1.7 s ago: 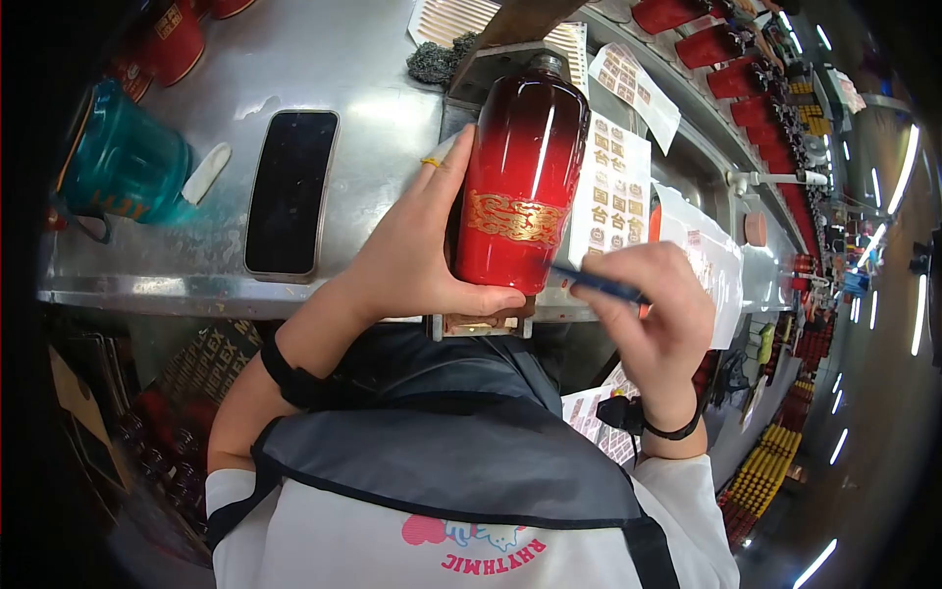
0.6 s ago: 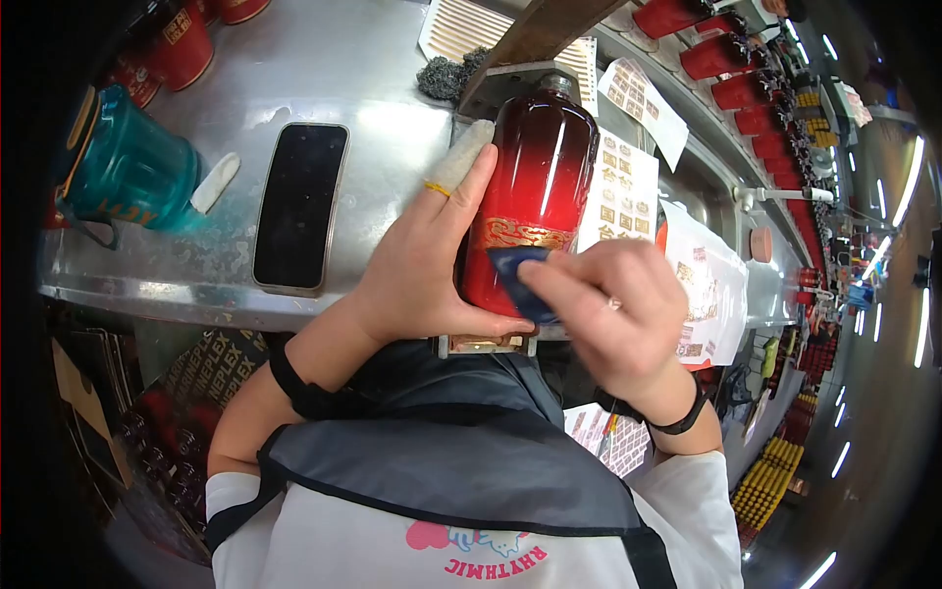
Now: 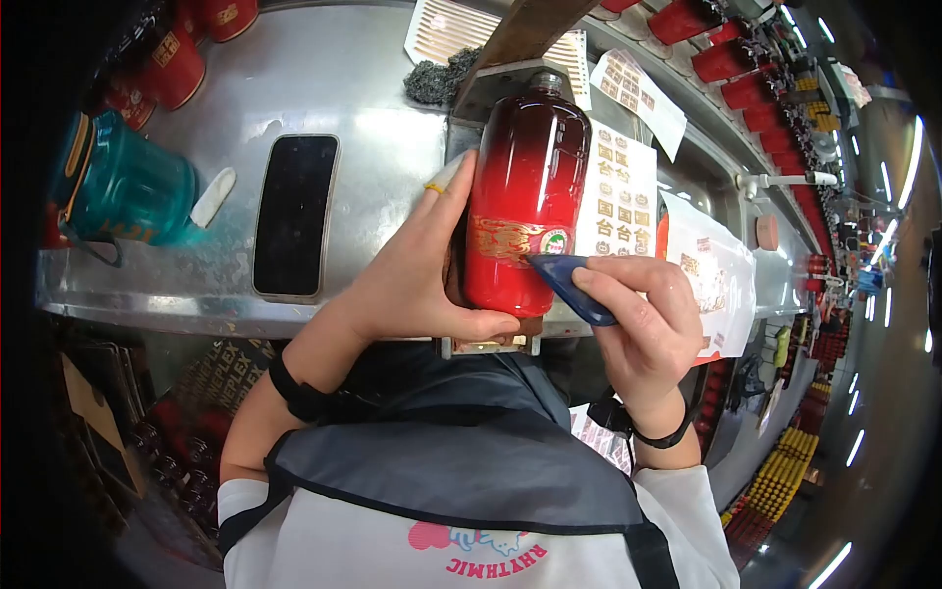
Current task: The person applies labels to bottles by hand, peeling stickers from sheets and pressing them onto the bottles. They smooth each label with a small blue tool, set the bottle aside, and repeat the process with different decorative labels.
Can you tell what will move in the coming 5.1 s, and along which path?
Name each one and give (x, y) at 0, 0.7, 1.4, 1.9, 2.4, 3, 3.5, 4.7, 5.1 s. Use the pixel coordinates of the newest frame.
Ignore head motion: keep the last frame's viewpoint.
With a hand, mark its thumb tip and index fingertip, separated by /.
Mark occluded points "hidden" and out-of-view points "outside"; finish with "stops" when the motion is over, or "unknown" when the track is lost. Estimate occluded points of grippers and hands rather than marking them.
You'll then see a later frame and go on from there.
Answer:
red and black gradient bottle: (525, 202) (528, 199) (527, 202) (530, 197) (530, 198) (530, 198) (531, 200) (559, 211) (555, 218)
small blue scraper: (571, 286) (515, 307) (556, 266) (545, 281) (584, 255) (614, 260) (634, 249) hidden hidden
left hand: (504, 326)/(471, 155) (510, 315)/(496, 151) (514, 321)/(486, 151) (512, 321)/(478, 152) (511, 320)/(476, 153) (504, 315)/(482, 154) (507, 312)/(481, 155) (505, 347)/(546, 326) (498, 363)/(552, 347)
right hand: (600, 303)/(586, 271) (543, 340)/(526, 296) (579, 295)/(569, 259) (587, 291)/(576, 257) (599, 273)/(596, 241) (604, 267)/(625, 240) (624, 257)/(645, 228) (551, 338)/(562, 309) (528, 351)/(560, 318)

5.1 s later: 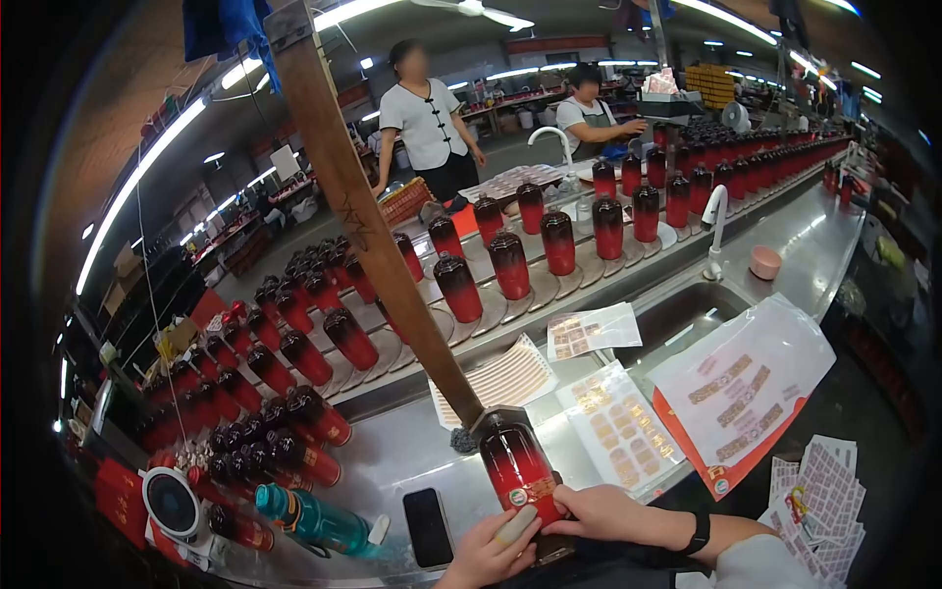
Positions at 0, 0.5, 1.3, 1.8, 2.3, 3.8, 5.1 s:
small blue scraper: hidden hidden hidden (601, 468) (588, 453) (565, 470) (805, 389)
left hand: (533, 542)/(543, 522) (538, 530)/(550, 508) (526, 532)/(535, 511) (556, 520)/(523, 475) (554, 518)/(487, 471) (539, 521)/(485, 469) (515, 531)/(503, 511)
right hand: (548, 531)/(565, 507) (547, 525)/(562, 499) (547, 528)/(565, 500) (581, 449)/(584, 453) (576, 465)/(578, 446) (570, 475)/(559, 463) (807, 355)/(798, 367)

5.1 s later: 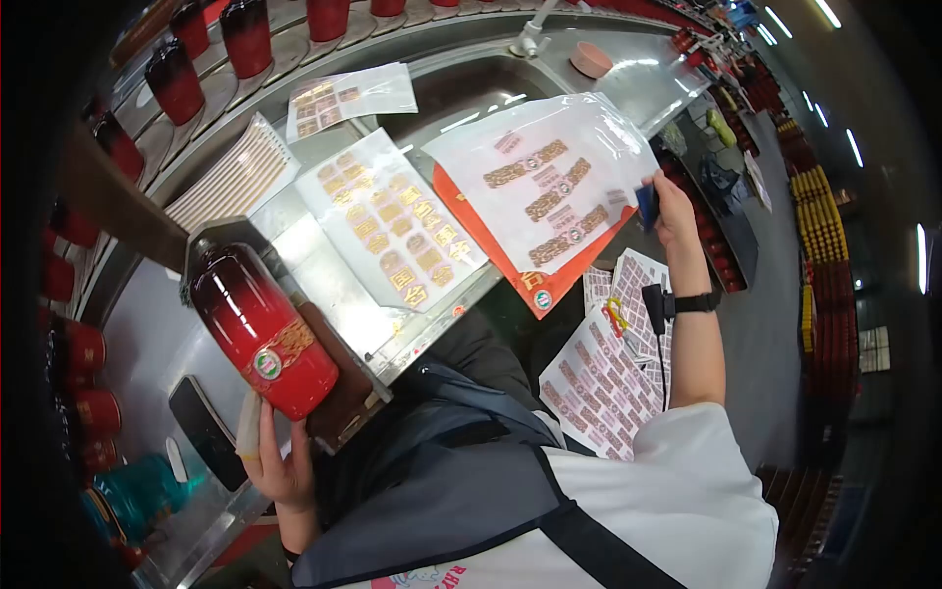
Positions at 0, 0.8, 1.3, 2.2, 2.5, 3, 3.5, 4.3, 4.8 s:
small blue scraper: (646, 206) (590, 246) (526, 292) (372, 391) (380, 379) stops
small gold text decal: (618, 197) (542, 230) (445, 275) (307, 381) stops
left hand: (295, 421)/(264, 402) (299, 404)/(232, 371) (308, 402)/(217, 352) (292, 389)/(229, 347) (289, 388)/(236, 341) (299, 382)/(242, 337) (285, 394)/(235, 350) (290, 388)/(240, 346) (293, 389)/(240, 347)
right hand: (654, 170)/(638, 179) (634, 206)/(638, 219) (489, 260)/(489, 258) (314, 369)/(323, 357) (316, 356)/(312, 325) (318, 370)/(303, 322) (316, 362)/(308, 327) stops

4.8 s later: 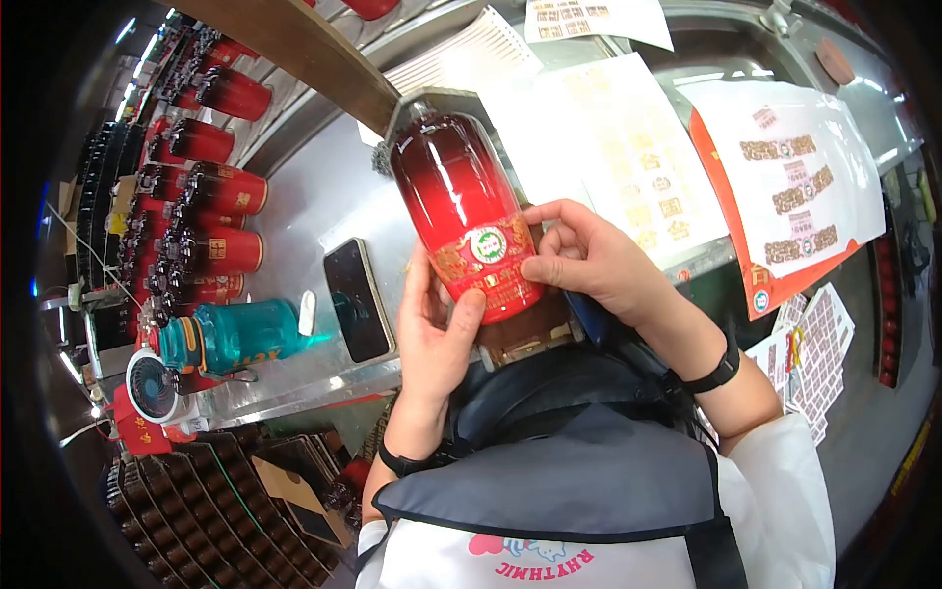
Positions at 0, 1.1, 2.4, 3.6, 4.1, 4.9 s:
red and black gradient bottle: (462, 211) (463, 213) (465, 215) (458, 219) (441, 226) (435, 230)
small blue scraper: (590, 320) (597, 319) (619, 229) (543, 338) (481, 310) (481, 303)
small gold text decal: (502, 286) (497, 285) (500, 285) (495, 288) (489, 296) (477, 308)
left hand: (482, 289)/(432, 225) (471, 288)/(434, 228) (474, 289)/(433, 227) (511, 329)/(398, 241) (488, 314)/(392, 230) (483, 316)/(392, 233)
right hand: (525, 267)/(519, 225) (529, 267)/(522, 228) (630, 164)/(585, 184) (561, 328)/(523, 315) (524, 343)/(470, 330) (522, 334)/(469, 318)

